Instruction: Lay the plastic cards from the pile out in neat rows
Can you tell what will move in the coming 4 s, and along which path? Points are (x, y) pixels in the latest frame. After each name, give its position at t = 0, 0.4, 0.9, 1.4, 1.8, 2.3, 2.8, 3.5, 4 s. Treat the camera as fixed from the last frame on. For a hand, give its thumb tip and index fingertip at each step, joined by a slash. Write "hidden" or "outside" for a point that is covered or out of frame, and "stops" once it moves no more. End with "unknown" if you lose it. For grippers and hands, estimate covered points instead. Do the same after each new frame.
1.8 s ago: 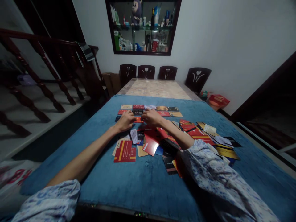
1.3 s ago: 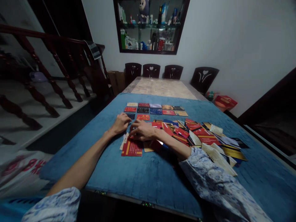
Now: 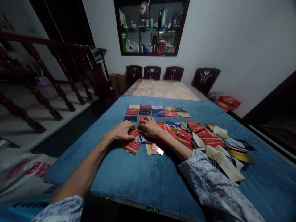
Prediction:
red card with gold stripe: (134, 133) (136, 132) (136, 128) (136, 126) (135, 123) (137, 121) (137, 121) (135, 124) (134, 124)
left hand: (135, 137)/(134, 131) (132, 135)/(132, 135) (130, 127)/(132, 130) (129, 127)/(134, 127) (129, 124)/(131, 125) (136, 125)/(130, 125) (135, 126)/(133, 124) (130, 123)/(131, 119) (128, 125)/(130, 123)
right hand: (139, 132)/(138, 129) (143, 134)/(139, 132) (142, 127)/(140, 127) (143, 127)/(141, 127) (142, 125)/(141, 125) (141, 126)/(139, 126) (142, 124)/(140, 124) (141, 123)/(138, 122) (143, 124)/(138, 121)

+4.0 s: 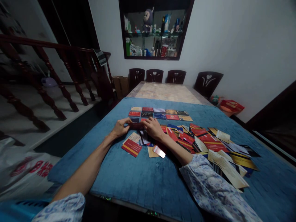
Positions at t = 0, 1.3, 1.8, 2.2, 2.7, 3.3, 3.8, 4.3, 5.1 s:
red card with gold stripe: (136, 126) (138, 123) (142, 120) (145, 115) (148, 109) stops
left hand: (130, 126)/(132, 125) (134, 128)/(137, 120) (138, 125)/(140, 119) (140, 120)/(143, 114) (143, 113)/(145, 110) (143, 111)/(145, 109) (143, 111)/(145, 110) (143, 112)/(145, 110) (143, 108)/(144, 108)
right hand: (144, 126)/(140, 123) (146, 128)/(143, 119) (149, 126)/(146, 118) (150, 120)/(150, 115) (153, 114)/(152, 111) (152, 111)/(152, 109) (151, 112)/(152, 111) (151, 112)/(151, 110) (151, 110)/(149, 108)

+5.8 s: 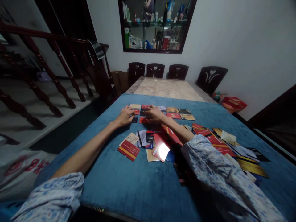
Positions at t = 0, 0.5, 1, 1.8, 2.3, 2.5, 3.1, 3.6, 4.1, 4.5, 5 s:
red card with gold stripe: (129, 150) (129, 150) (126, 148) (128, 137) (128, 137) (128, 137) (129, 134) (130, 129) stops
left hand: (134, 116)/(135, 117) (128, 125)/(129, 126) (125, 126)/(127, 128) (126, 141)/(131, 134) (129, 141)/(131, 134) (129, 141)/(131, 135) (126, 131)/(125, 133) (122, 126)/(128, 125) (123, 129)/(130, 124) (125, 130)/(131, 125) (126, 132)/(132, 124)
right hand: (145, 119)/(143, 117) (136, 137)/(135, 133) (129, 146)/(130, 138) (133, 138)/(133, 133) (133, 143)/(132, 136) (134, 143)/(131, 135) (137, 132)/(135, 133) (138, 129)/(134, 123) (139, 129)/(134, 122) stops

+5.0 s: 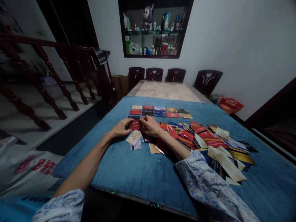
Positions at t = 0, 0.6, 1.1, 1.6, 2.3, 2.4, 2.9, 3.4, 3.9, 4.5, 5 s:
red card with gold stripe: (135, 125) (136, 125) (136, 125) (139, 123) (145, 112) (146, 110) (148, 106) stops
left hand: (131, 130)/(135, 122) (131, 129)/(134, 122) (132, 129)/(136, 122) (135, 126)/(138, 120) (141, 116)/(144, 111) (141, 115)/(144, 110) (143, 109)/(144, 108) stops
right hand: (142, 129)/(139, 121) (141, 130)/(140, 122) (142, 130)/(142, 123) (145, 127)/(144, 121) (151, 116)/(151, 113) (151, 115)/(151, 112) (152, 110)/(152, 108) stops

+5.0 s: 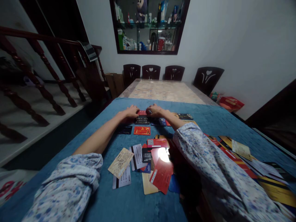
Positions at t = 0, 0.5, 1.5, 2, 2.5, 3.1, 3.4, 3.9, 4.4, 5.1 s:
beige-gold card: (120, 163) (120, 163) (120, 163) (120, 163) (118, 164) (117, 158) (117, 158) (118, 154) (117, 147) (118, 145)
left hand: (137, 116)/(139, 115) (137, 114)/(139, 112) (122, 130)/(124, 131) (117, 140)/(120, 142) (116, 143)/(119, 145) (118, 167)/(119, 152) (116, 165)/(119, 153) (110, 160)/(110, 161) (106, 148)/(114, 147) (110, 148)/(117, 141)
right hand: (148, 116)/(147, 114) (147, 114)/(145, 111) (139, 129)/(138, 129) (131, 151)/(125, 149) (127, 159)/(123, 158) (125, 160)/(127, 151) (125, 160)/(125, 153) (126, 149)/(125, 149) (130, 142)/(126, 138) (132, 146)/(126, 136)

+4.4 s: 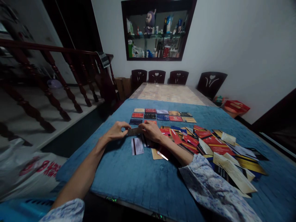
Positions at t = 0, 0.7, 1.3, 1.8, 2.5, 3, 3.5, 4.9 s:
beige-gold card: (134, 131) (134, 131) (134, 130) (135, 130) (136, 129) (138, 123) (139, 112) (139, 110)
left hand: (126, 131)/(131, 131) (128, 133)/(133, 128) (129, 134)/(133, 128) (130, 134)/(133, 127) (132, 134)/(135, 127) (134, 127)/(138, 121) (135, 118)/(137, 114) (135, 112)/(136, 112)
right hand: (142, 130)/(139, 127) (143, 133)/(138, 126) (143, 132)/(139, 125) (142, 134)/(140, 125) (142, 136)/(141, 126) (144, 128)/(144, 123) (145, 118)/(145, 113) (144, 111)/(143, 111)

